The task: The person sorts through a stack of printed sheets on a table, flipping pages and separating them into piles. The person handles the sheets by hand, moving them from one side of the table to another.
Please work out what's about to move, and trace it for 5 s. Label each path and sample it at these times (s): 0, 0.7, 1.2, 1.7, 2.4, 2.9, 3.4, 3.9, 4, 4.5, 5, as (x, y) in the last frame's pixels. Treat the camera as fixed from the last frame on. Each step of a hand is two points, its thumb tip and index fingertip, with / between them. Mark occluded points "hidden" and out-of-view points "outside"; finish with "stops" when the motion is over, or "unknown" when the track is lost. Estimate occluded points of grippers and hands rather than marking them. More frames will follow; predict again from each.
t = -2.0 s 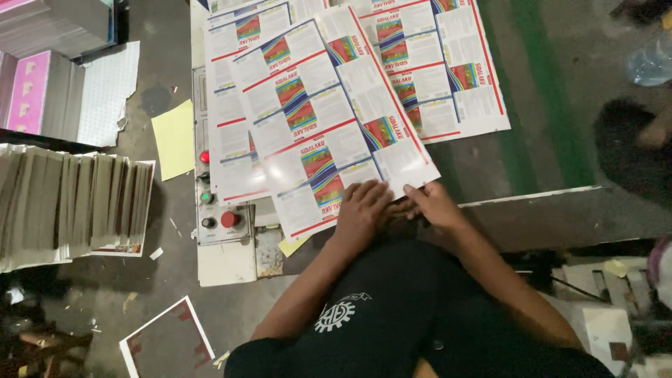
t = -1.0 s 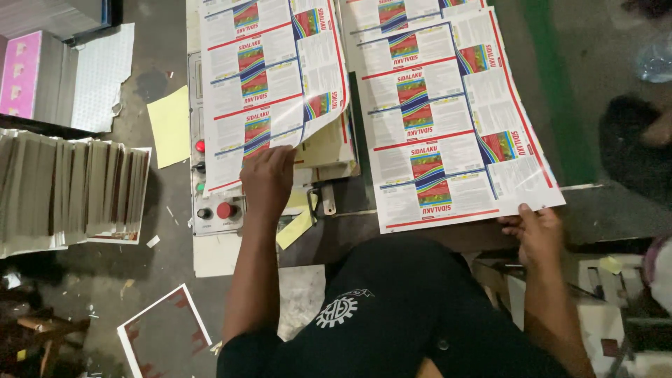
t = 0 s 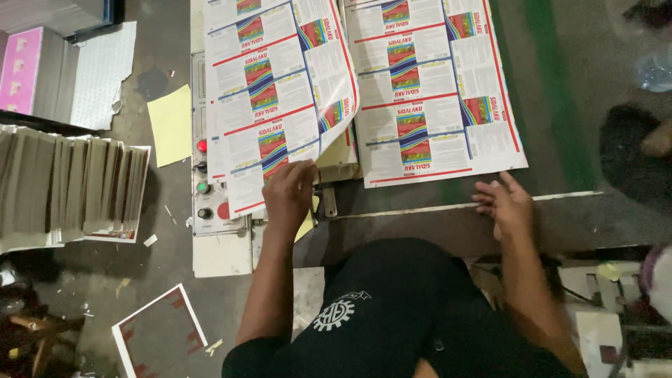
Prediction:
printed label sheet: (430, 79) (455, 52) (455, 52) hidden hidden hidden hidden hidden hidden hidden hidden
printed label sheet: (278, 97) (373, 125) (439, 131) (454, 131) (433, 84) (455, 43) (455, 43) (455, 43) (455, 43) hidden hidden
printed label sheet: hidden (247, 87) (276, 84) (272, 83) (277, 95) (333, 126) (419, 128) (455, 132) (455, 130) (449, 119) (452, 68)
printed label sheet: hidden hidden hidden hidden hidden (228, 85) (228, 85) (275, 77) (272, 74) (276, 85) (266, 83)
left hand: (313, 168)/(310, 165) (337, 171)/(336, 161) (315, 165)/(310, 151) (302, 154)/(303, 151) (317, 170)/(316, 164) (406, 214)/(404, 200) (315, 171)/(312, 143) (290, 137)/(291, 138) (285, 130)/(282, 131) (294, 154)/(295, 155) (277, 149)/(278, 145)
right hand: (495, 182)/(497, 170) (461, 187)/(456, 185) (516, 208)/(512, 203) (524, 214)/(520, 210) (498, 184)/(498, 173) (418, 195)/(411, 192) (507, 197)/(503, 192) (529, 213)/(524, 209) (529, 215)/(525, 210) (513, 201)/(508, 196) (497, 191)/(504, 180)

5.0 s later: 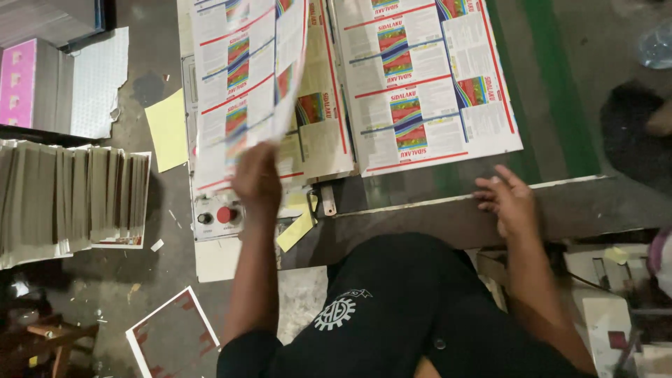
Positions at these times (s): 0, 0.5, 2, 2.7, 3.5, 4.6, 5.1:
printed label sheet: (252, 84) (333, 119) (432, 107) (440, 54) (440, 54) hidden hidden
printed label sheet: (320, 110) (320, 110) (268, 91) (315, 114) (437, 118) (431, 93) (442, 47)
printed label sheet: hidden hidden hidden (216, 92) (216, 92) (261, 73) (284, 96)
left hand: (269, 150)/(270, 145) (400, 203)/(399, 188) (300, 151)/(290, 159) (383, 186)/(380, 179) (312, 167)/(306, 149) (273, 135)/(270, 135) (344, 174)/(344, 167)
right hand: (498, 179)/(505, 166) (422, 185)/(413, 190) (509, 182)/(503, 180) (422, 191)/(417, 175) (526, 189)/(522, 184) (503, 167)/(498, 163) (450, 182)/(447, 169)

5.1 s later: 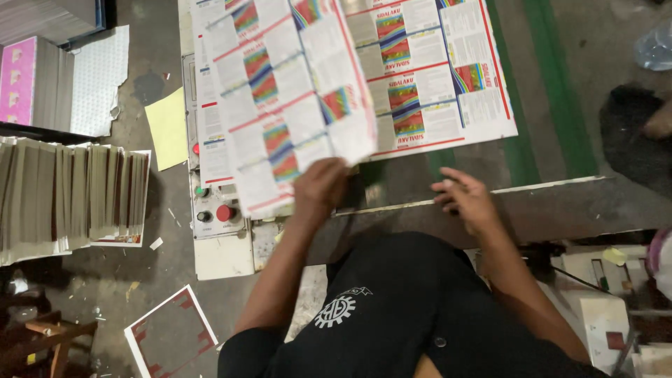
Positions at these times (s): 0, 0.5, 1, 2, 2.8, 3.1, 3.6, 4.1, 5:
printed label sheet: (284, 94) (360, 118) (442, 112) (432, 90) (447, 33) (447, 33) (447, 33) hidden hidden
printed label sheet: (210, 116) (210, 116) (210, 116) (274, 90) (329, 119) (389, 115) (451, 115) (447, 112) (455, 43)
printed label sheet: hidden hidden hidden hidden (227, 84) (227, 84) (227, 84) (267, 66) (317, 111)
left hand: (343, 173)/(343, 166) (358, 178)/(356, 169) (309, 170)/(303, 153) (309, 154)/(305, 155) (400, 205)/(397, 192) (326, 157)/(325, 145) (309, 159)/(306, 150) (278, 128)/(272, 131) (379, 188)/(379, 181)
right hand: (449, 181)/(446, 169) (456, 175)/(450, 173) (527, 187)/(522, 181) (503, 161)/(497, 160) (421, 185)/(415, 188) (486, 174)/(482, 171) (538, 189)/(534, 184) (526, 193)/(521, 189) (425, 189)/(420, 173)

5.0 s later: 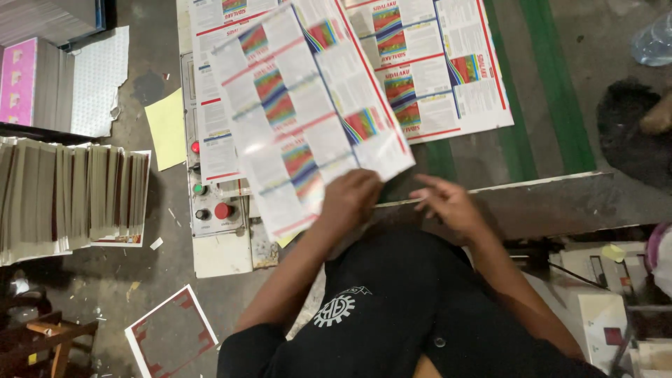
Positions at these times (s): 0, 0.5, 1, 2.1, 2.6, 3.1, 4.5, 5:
printed label sheet: (310, 116) (386, 121) (450, 117) (422, 74) (445, 41) (445, 41) hidden hidden
printed label sheet: (215, 105) (215, 105) (265, 83) (266, 92) (324, 119) (410, 111) (430, 79) (401, 11)
printed label sheet: hidden hidden hidden hidden (220, 97) (220, 97) (269, 93) (325, 122)
left hand: (378, 191)/(378, 184) (326, 164)/(329, 154) (302, 157)/(300, 156) (301, 157)/(298, 157) (409, 206)/(401, 195) (320, 162)/(314, 145) (311, 161)/(308, 160) (407, 203)/(406, 189)
right hand: (425, 192)/(419, 176) (479, 180)/(473, 176) (535, 192)/(531, 188) (502, 171)/(503, 159) (420, 191)/(413, 192) (507, 179)/(502, 176) (507, 173)/(507, 163) (423, 189)/(417, 187)

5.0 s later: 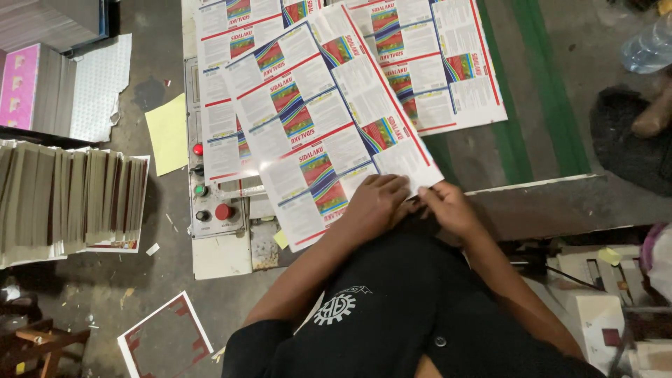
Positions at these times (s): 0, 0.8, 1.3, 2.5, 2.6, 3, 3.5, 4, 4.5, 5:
printed label sheet: (328, 124) (443, 122) (444, 122) (444, 41) (444, 41) (444, 41) (444, 41) hidden hidden hidden
printed label sheet: (220, 94) (220, 94) (261, 80) (316, 119) (327, 123) (381, 125) (443, 117) (438, 118) (419, 77) (424, 4)
printed label sheet: hidden hidden hidden (236, 87) (236, 87) (236, 87) (236, 87) (273, 74) (254, 73) (346, 123)
left hand: (406, 205)/(404, 192) (314, 164)/(309, 154) (286, 140)/(284, 143) (388, 196)/(388, 188) (408, 206)/(403, 195) (337, 161)/(335, 149) (320, 163)/(312, 153) (296, 133)/(284, 139) (273, 136)/(268, 140) (423, 205)/(419, 195)
right hand: (421, 193)/(415, 190) (534, 200)/(528, 195) (529, 203)/(522, 198) (422, 196)/(416, 181) (413, 200)/(406, 190) (479, 182)/(473, 180) (528, 194)/(522, 190) (517, 197)/(512, 192) (496, 169)/(501, 157) (424, 193)/(415, 187)

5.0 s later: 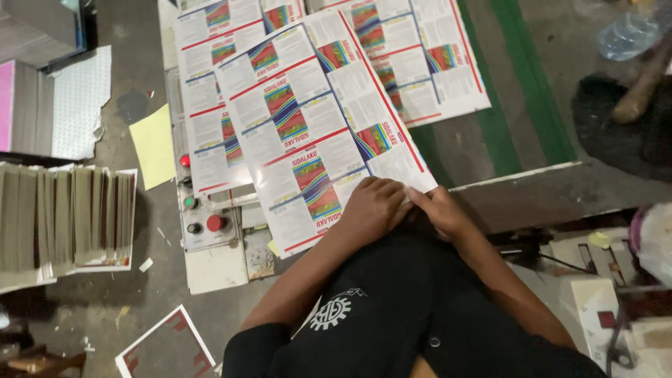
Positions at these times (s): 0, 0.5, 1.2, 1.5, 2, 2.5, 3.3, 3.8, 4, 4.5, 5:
printed label sheet: (320, 131) (400, 118) (420, 120) (414, 116) (402, 86) (366, 5) (366, 5) (366, 5) (366, 5) hidden hidden
printed label sheet: (208, 105) (208, 105) (243, 93) (245, 99) (242, 94) (321, 133) (397, 126) (418, 130) (412, 121) (394, 81) (393, 39)
printed label sheet: hidden hidden hidden hidden hidden (230, 77) (230, 77) (256, 97) (248, 98) (234, 103) (277, 117)
left hand: (408, 206)/(403, 195) (324, 170)/(315, 152) (269, 146)/(266, 149) (270, 152)/(265, 156) (246, 158)/(246, 155) (378, 197)/(379, 187) (311, 189)/(301, 163) (272, 164)/(263, 168) (272, 163)/(268, 164) (251, 156)/(248, 156) (356, 190)/(356, 182)
right hand: (409, 193)/(400, 187) (486, 182)/(479, 180) (506, 189)/(502, 182) (495, 182)/(490, 176) (479, 151)/(478, 144) (391, 201)/(384, 185) (483, 187)/(475, 188) (496, 196)/(489, 193) (489, 192)/(483, 189) (466, 141)/(461, 136) (395, 189)/(390, 175)

